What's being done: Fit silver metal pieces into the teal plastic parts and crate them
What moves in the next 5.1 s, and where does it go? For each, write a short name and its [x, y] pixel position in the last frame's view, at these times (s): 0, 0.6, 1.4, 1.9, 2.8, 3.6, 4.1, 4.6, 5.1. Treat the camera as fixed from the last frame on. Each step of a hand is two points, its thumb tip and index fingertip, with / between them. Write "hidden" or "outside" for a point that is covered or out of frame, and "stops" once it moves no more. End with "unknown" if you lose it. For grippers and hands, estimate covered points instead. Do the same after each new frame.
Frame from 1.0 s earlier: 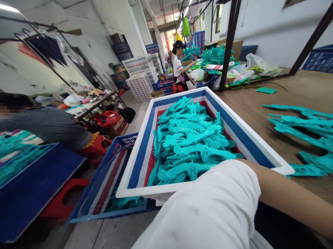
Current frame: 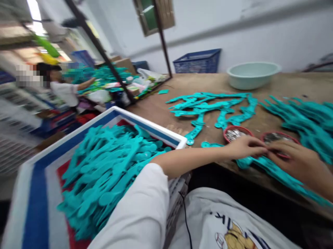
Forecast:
teal plastic bow-shaped part: [249, 160] [249, 160] [244, 154] [240, 155] [237, 154] stops
left hand: [278, 157]/[268, 152] [270, 153]/[265, 153] [255, 164]/[264, 153] [247, 165]/[260, 154] [245, 165]/[260, 155] [244, 165]/[255, 153] [244, 166]/[264, 153] stops
right hand: [267, 154]/[263, 154] [265, 148]/[262, 148] [270, 154]/[266, 156] [265, 156]/[262, 158] [276, 153]/[271, 151] [286, 159]/[284, 158] [279, 165]/[279, 168] stops

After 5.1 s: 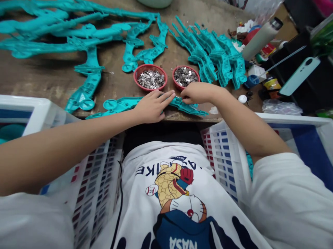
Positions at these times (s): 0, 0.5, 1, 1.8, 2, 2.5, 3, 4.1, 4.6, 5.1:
teal plastic bow-shaped part: [155, 105] [155, 105] [154, 106] [154, 105] [154, 105] [154, 105] [154, 105] [160, 103] [159, 104] [162, 109]
left hand: [163, 114]/[175, 95] [163, 114]/[177, 95] [164, 114]/[176, 97] [164, 115]/[178, 98] [164, 115]/[178, 97] [163, 114]/[176, 99] [164, 114]/[176, 96] [158, 109]/[161, 94] [144, 109]/[144, 101] unknown
right hand: [185, 100]/[184, 103] [180, 101]/[181, 103] [175, 104]/[179, 102] [176, 90]/[174, 86] [175, 92]/[173, 87] [187, 92]/[184, 90] [183, 101]/[179, 101] [174, 95]/[170, 95] [170, 98]/[168, 99] [171, 100]/[172, 102]

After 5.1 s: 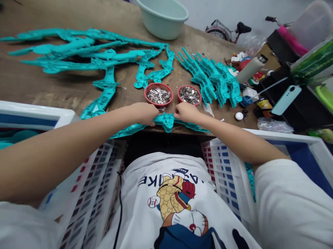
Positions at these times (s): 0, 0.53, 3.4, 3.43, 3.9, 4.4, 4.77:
teal plastic bow-shaped part: [108, 84] [108, 84] outside outside outside [198, 69] [176, 106]
right hand: [176, 114]/[176, 116] [172, 93]/[170, 83] [180, 113]/[177, 110] [180, 113]/[177, 110] [178, 111]/[175, 109] unknown

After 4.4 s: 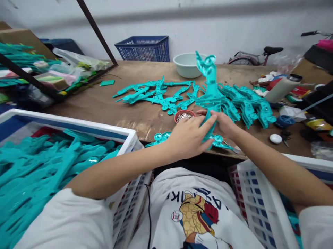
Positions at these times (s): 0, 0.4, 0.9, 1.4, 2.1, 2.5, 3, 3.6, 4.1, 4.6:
teal plastic bow-shaped part: [211, 102] [197, 128] [192, 135] [191, 134] [190, 135] [190, 134] [186, 133] [183, 134] stops
left hand: [210, 137]/[216, 113] [180, 125]/[180, 118] [177, 138]/[174, 134] [180, 139]/[176, 133] [178, 138]/[177, 134] [178, 138]/[179, 131] [174, 136]/[174, 131] [173, 139]/[173, 133] [174, 140]/[174, 133] [174, 140]/[175, 131]

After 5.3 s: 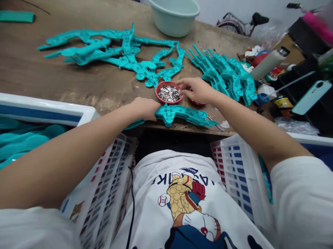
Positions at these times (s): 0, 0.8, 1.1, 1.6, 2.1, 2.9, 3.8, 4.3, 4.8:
left hand: [155, 121]/[158, 112] [160, 118]/[162, 109] [160, 119]/[164, 104] [185, 98]/[185, 102] [186, 104]/[188, 102] [179, 100]/[182, 104] [171, 124]/[182, 108] stops
right hand: [181, 92]/[173, 85] [171, 89]/[167, 86] [175, 90]/[175, 83] [175, 89]/[181, 92] [182, 91]/[185, 86] [187, 89]/[182, 84] [187, 104]/[180, 105] [192, 101]/[186, 100] [216, 120]/[213, 121]

